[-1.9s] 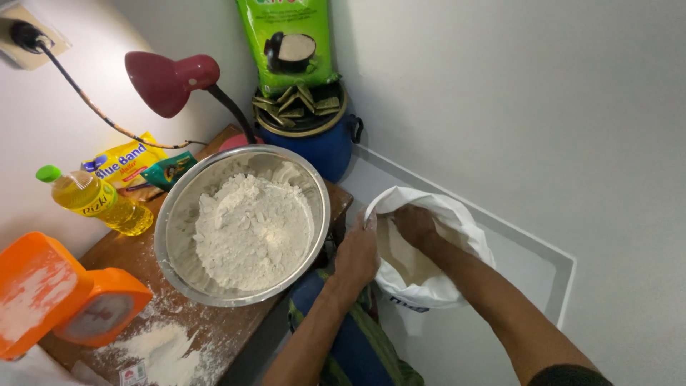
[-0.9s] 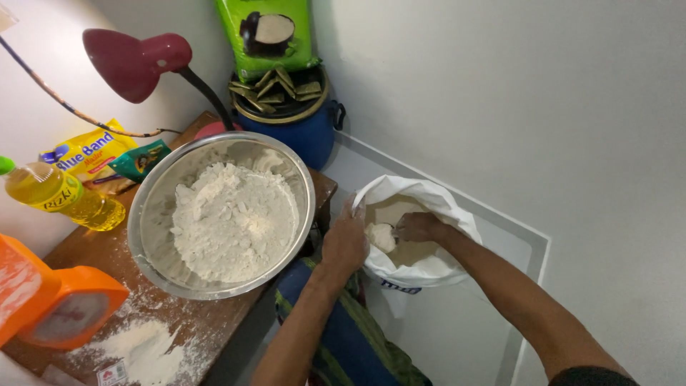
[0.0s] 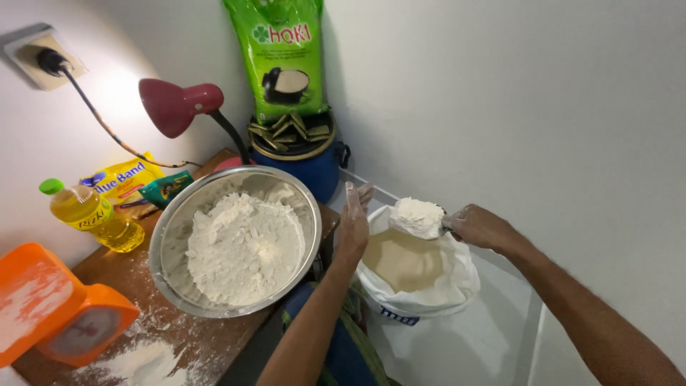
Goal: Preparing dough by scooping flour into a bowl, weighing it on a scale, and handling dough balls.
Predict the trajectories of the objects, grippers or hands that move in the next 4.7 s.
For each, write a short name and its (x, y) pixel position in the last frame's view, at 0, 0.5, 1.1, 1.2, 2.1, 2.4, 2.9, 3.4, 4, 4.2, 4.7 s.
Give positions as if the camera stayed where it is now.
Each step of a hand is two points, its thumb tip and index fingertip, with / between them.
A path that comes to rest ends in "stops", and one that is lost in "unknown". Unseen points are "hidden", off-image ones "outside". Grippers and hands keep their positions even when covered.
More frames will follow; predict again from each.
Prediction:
metal flour scoop: (420, 220) (369, 189) (251, 205) (245, 208) (319, 197) (403, 213) (400, 242) (401, 254) (402, 267) (395, 270) (401, 253)
left hand: (349, 186)/(367, 182) (291, 172)/(324, 163) (208, 215)/(184, 190) (168, 207)/(200, 194) (228, 194)/(258, 184) (354, 191)/(372, 193) (380, 227)/(379, 214) (381, 228)/(380, 217) (380, 239)/(387, 219) (378, 241)/(386, 219) (381, 227)/(381, 207)
right hand: (438, 218)/(457, 239) (392, 186)/(411, 204) (269, 207)/(293, 205) (272, 204)/(280, 200) (342, 201)/(359, 203) (425, 214)/(439, 213) (414, 252)/(420, 257) (403, 244)/(408, 247) (401, 267)/(411, 268) (401, 265)/(410, 272) (418, 256)/(428, 266)

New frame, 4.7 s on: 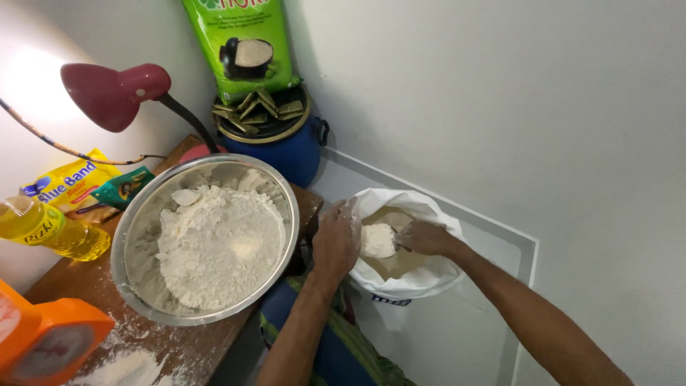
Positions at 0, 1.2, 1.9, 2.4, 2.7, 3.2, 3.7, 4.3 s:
metal flour scoop: (381, 240) (386, 188) (221, 196) (195, 207) (177, 207) (191, 206) (250, 220) (258, 225)
left hand: (353, 219)/(353, 197) (306, 176)/(333, 170) (133, 210)/(174, 204) (123, 222)/(161, 214) (126, 228)/(156, 217) (94, 270)/(129, 248) (97, 346)/(118, 324) outside
right hand: (398, 241)/(408, 251) (413, 184)/(431, 210) (231, 198)/(267, 198) (223, 200)/(234, 203) (211, 207)/(221, 203) (224, 206)/(240, 205) (267, 217)/(281, 205) (276, 234)/(284, 223)

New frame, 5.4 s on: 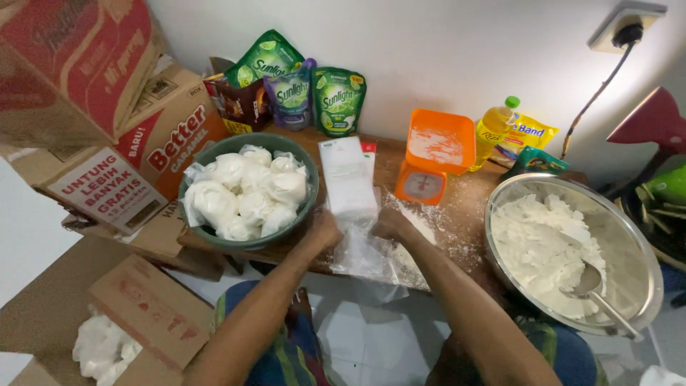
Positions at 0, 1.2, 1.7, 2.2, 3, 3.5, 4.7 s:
small clear plastic bag: (362, 249) (369, 215) (386, 218) (413, 199) (423, 207) (440, 205) (439, 210)
left hand: (348, 227)/(334, 211) (353, 179)/(355, 177) (385, 194)/(382, 193) (412, 196)/(401, 197) (413, 185)/(415, 191) (442, 184)/(438, 187) (438, 208)/(432, 206)
right hand: (367, 234)/(376, 227) (394, 195)/(397, 188) (401, 192)/(402, 191) (416, 197)/(423, 191) (436, 205)/(441, 208) (466, 192)/(453, 189) (444, 210)/(451, 202)

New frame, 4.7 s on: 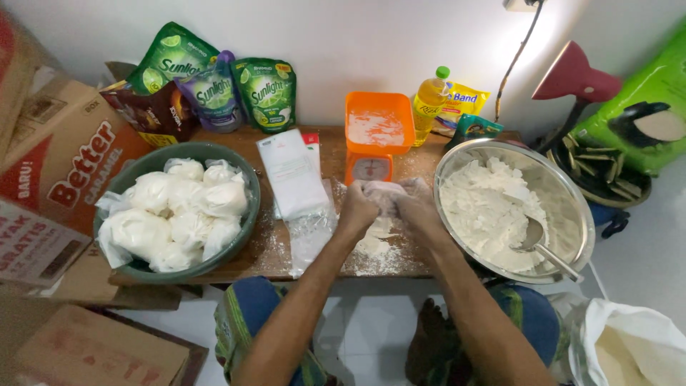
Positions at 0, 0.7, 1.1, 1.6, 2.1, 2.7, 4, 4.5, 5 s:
small clear plastic bag: (384, 195) (382, 195) (380, 198) (380, 196) (388, 203) (393, 205) (409, 194) (424, 185) (457, 180)
left hand: (383, 194)/(377, 192) (371, 181)/(366, 183) (374, 176)/(364, 184) (370, 195)/(365, 184) (376, 201)/(375, 189) (389, 215)/(377, 196) (396, 190)/(398, 179) (411, 191)/(424, 184) (444, 185)/(454, 181)
right hand: (389, 195)/(395, 184) (401, 199)/(396, 196) (388, 191)/(383, 186) (390, 189)/(396, 180) (400, 201)/(393, 189) (410, 199)/(401, 189) (411, 215)/(414, 195) (429, 208)/(432, 198) (515, 194)/(518, 187)

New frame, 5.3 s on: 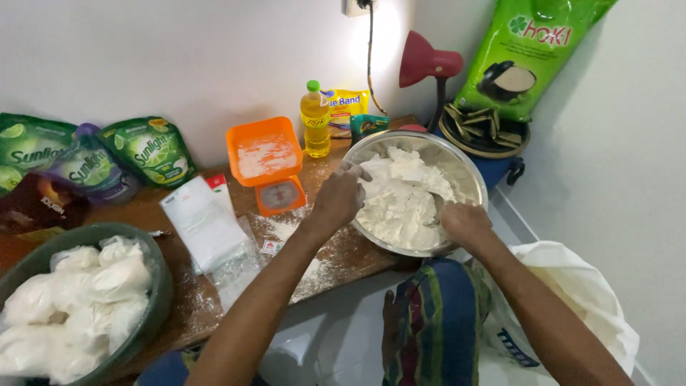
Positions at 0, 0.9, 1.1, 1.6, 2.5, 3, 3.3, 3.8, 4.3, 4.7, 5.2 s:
metal flour scoop: (437, 208) (425, 209) (434, 209) (429, 199) (403, 201) (400, 201) (402, 195) (431, 212) (430, 220) stops
small clear plastic bag: (368, 187) (376, 183) (374, 186) (390, 198) (395, 206) (396, 206) (395, 202) (395, 198) stops
left hand: (360, 187)/(368, 183) (366, 195)/(369, 178) (369, 199)/(369, 180) (384, 209)/(386, 189) (388, 210)/(389, 200) (386, 207)/(389, 199) (395, 208)/(390, 191) (390, 211)/(383, 191) (386, 202)/(382, 185) (387, 199)/(373, 182) (389, 193)/(375, 200)
right hand: (445, 219)/(449, 221) (448, 215)/(450, 216) (461, 216)/(462, 212) (460, 207)/(458, 202) (418, 194)/(425, 190) (413, 185)/(422, 189) (416, 182)/(431, 185) (453, 226)/(457, 232) (414, 196)/(417, 195) (402, 187)/(407, 188) (411, 183)/(411, 188)

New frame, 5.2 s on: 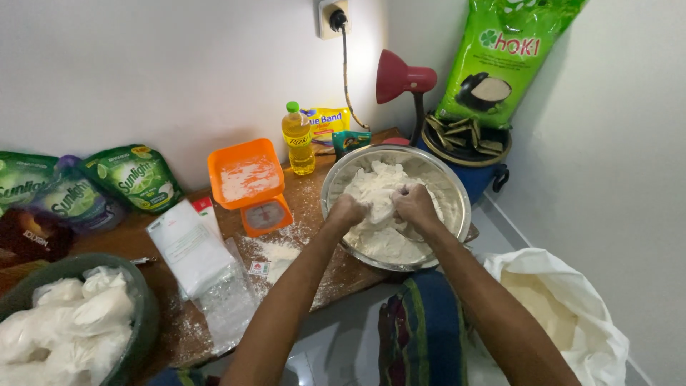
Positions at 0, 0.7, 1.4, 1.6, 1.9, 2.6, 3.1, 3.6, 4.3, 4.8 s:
small clear plastic bag: (379, 208) (392, 201) (397, 206) (398, 205) (398, 197) (294, 131) (236, 148) (234, 156) (228, 157) (228, 157)
left hand: (372, 206)/(360, 213) (382, 196)/(369, 196) (385, 204)/(378, 201) (379, 194)/(375, 189) (388, 181)/(377, 180) (279, 97)/(272, 100) (215, 125)/(215, 127) (215, 134)/(210, 138) (229, 226)/(228, 228) (213, 214)/(211, 213)
right hand: (393, 195)/(393, 200) (405, 193)/(407, 197) (408, 202)/(415, 207) (406, 200)/(411, 203) (408, 189)/(414, 192) (305, 107)/(310, 107) (241, 127)/(247, 130) (231, 141)/(246, 140) (307, 207)/(310, 204) (296, 192)/(299, 189)

